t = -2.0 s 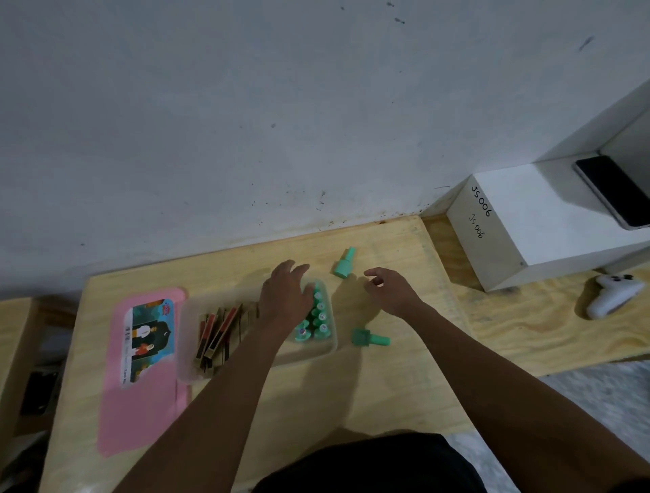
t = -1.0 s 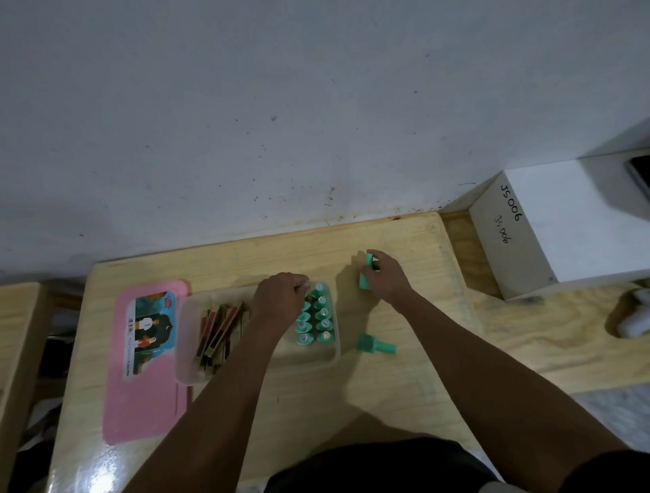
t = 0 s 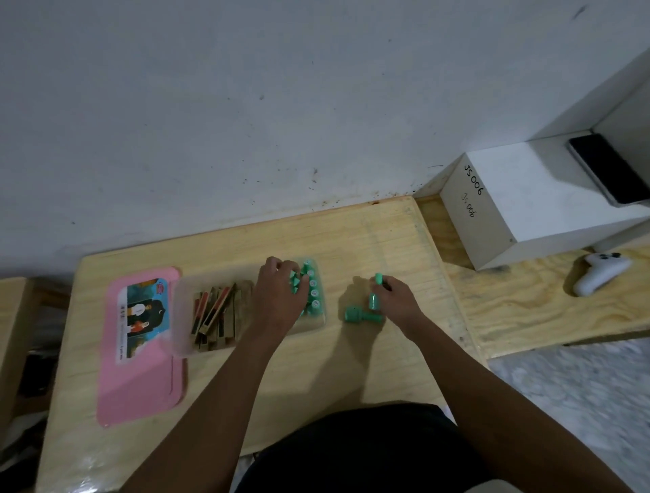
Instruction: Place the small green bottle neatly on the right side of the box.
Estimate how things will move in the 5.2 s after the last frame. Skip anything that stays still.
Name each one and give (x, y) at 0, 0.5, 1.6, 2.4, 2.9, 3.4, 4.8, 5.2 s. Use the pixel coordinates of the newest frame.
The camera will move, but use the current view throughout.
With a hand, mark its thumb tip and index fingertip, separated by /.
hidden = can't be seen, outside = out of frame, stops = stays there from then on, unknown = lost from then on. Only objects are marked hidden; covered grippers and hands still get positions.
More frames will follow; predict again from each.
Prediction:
small green bottle: (376, 295) (380, 295) (408, 300) (328, 298) (310, 315) (308, 319) stops
small green bottle: (361, 316) (361, 316) (364, 298) (283, 305) (279, 311) (278, 316) (298, 317) (297, 316)
left hand: (305, 275)/(296, 270) (319, 324)/(309, 324) (369, 306)/(372, 303) (292, 289)/(274, 297) (272, 290)/(275, 298) (271, 303)/(268, 303) (302, 325)/(298, 315) (299, 325)/(298, 313)
right hand: (374, 280)/(371, 283) (377, 281)/(374, 282) (407, 279)/(401, 284) (333, 281)/(324, 277) (312, 303)/(309, 291) (313, 318)/(311, 309) (306, 306)/(303, 294) (307, 302)/(301, 294)

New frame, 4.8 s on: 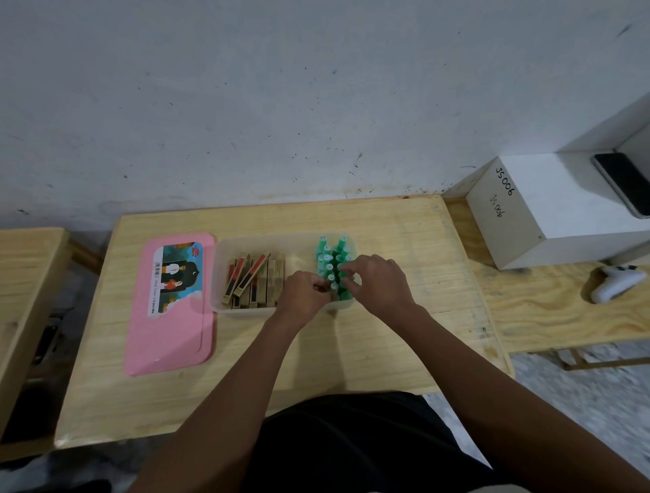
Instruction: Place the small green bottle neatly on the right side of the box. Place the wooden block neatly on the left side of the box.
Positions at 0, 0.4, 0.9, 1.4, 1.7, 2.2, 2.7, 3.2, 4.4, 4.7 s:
slim wooden block with red stripe: (250, 275) (250, 275) (250, 275) (250, 275) (237, 278) (234, 281) (241, 281) (232, 282) stops
left hand: (336, 295)/(332, 286) (334, 295)/(332, 285) (319, 292)/(317, 289) (216, 279)/(217, 281) (217, 277)/(222, 287) (214, 278)/(220, 284) stops
right hand: (344, 276)/(341, 266) (344, 273)/(338, 267) (350, 275)/(348, 264) (266, 283)/(259, 280) (240, 272)/(247, 258) (232, 276)/(233, 266) (246, 276)/(246, 266) (244, 289)/(230, 277) (243, 285)/(248, 255) (243, 279)/(246, 258)

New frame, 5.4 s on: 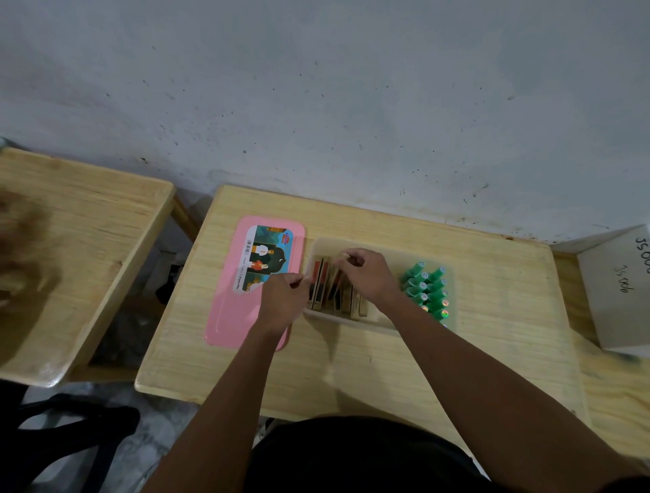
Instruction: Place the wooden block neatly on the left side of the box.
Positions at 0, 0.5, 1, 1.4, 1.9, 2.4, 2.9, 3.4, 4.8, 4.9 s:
right hand: (337, 257)/(341, 253) (331, 259)/(338, 269) (335, 278)/(335, 259) (338, 274)/(346, 254) (338, 290)/(344, 263) (345, 266)/(348, 257) (340, 264)/(340, 261) (334, 280)/(333, 290) (340, 287)/(351, 292) (339, 288)/(351, 292)

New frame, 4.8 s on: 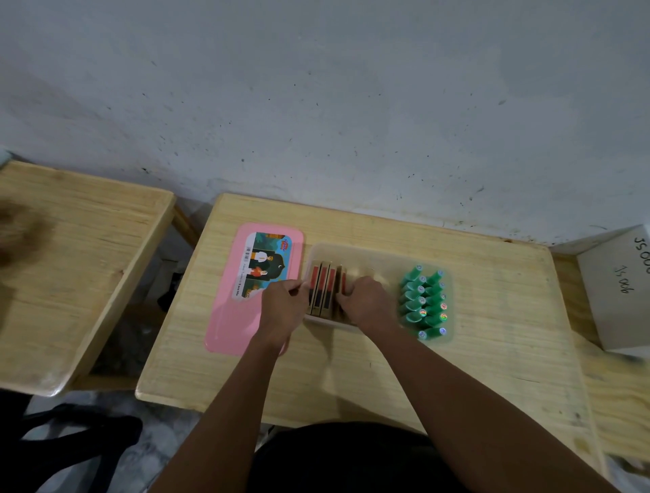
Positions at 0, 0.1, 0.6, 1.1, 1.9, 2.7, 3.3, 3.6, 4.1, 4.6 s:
slim wooden block with red stripe: hidden hidden hidden (351, 289) (361, 290) (336, 291) stops
slim wooden block with red stripe: hidden hidden hidden hidden hidden hidden (369, 289) (358, 284) (350, 282) (357, 278)
right hand: (338, 292)/(350, 297) (338, 293)/(350, 297) (351, 285)/(349, 290) (346, 294)/(363, 297) (349, 288)/(355, 292) (338, 284)/(339, 280) (365, 296)/(375, 300) (356, 281)/(357, 298) (349, 293)/(353, 281) (353, 283)/(357, 298)

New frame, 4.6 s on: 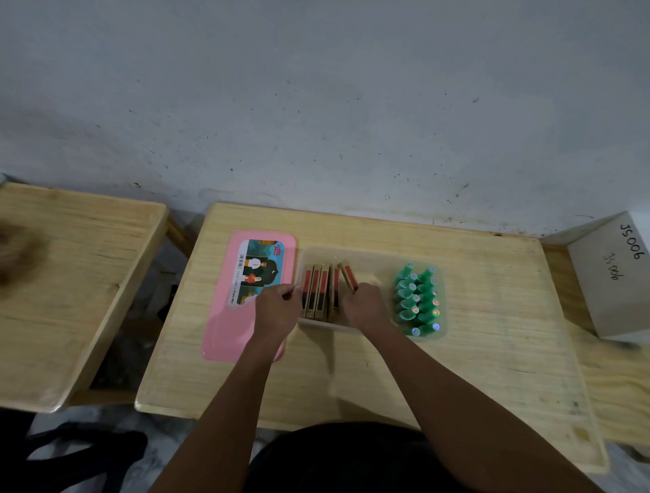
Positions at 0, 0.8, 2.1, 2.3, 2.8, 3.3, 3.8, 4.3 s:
slim wooden block with red stripe: (349, 280) (339, 290) stops
right hand: (345, 284)/(351, 299) (339, 292)/(343, 307) (334, 277)/(336, 264) (333, 279)/(337, 267) (342, 284)/(344, 270) (330, 287)/(338, 262) (331, 288)/(342, 268) (328, 287)/(336, 279)

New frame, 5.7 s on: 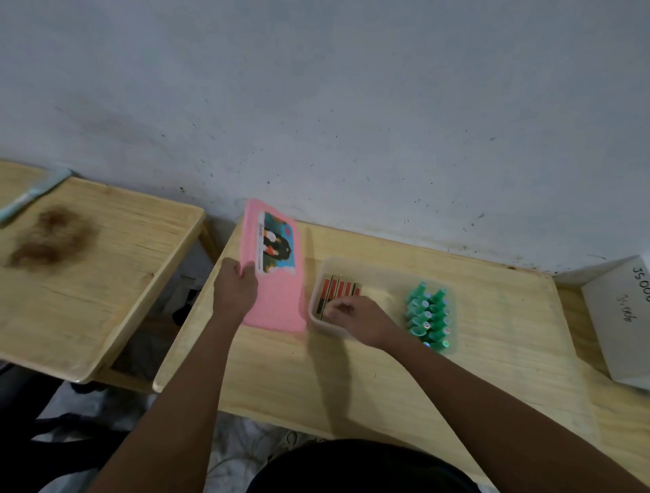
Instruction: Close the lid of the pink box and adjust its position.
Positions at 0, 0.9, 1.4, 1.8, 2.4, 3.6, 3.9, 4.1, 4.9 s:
pink lid with picture sticker: (272, 267) (382, 290) (388, 304) (385, 308) (391, 308) (386, 304) (387, 304) (388, 305) (399, 266)
left hand: (249, 261)/(244, 272) (311, 265)/(312, 270) (321, 291)/(318, 311) (318, 300)/(312, 311) (349, 293)/(336, 261) (352, 284)/(345, 262) (352, 284)/(346, 260) (351, 284)/(345, 260) (342, 242)/(339, 260)
right hand: (327, 309)/(324, 312) (440, 275)/(441, 268) (443, 281)/(456, 275) (437, 287)/(447, 278) (451, 280)/(441, 292) (431, 293)/(449, 280) (430, 292)/(450, 280) (429, 291)/(447, 281) (449, 271)/(445, 268)

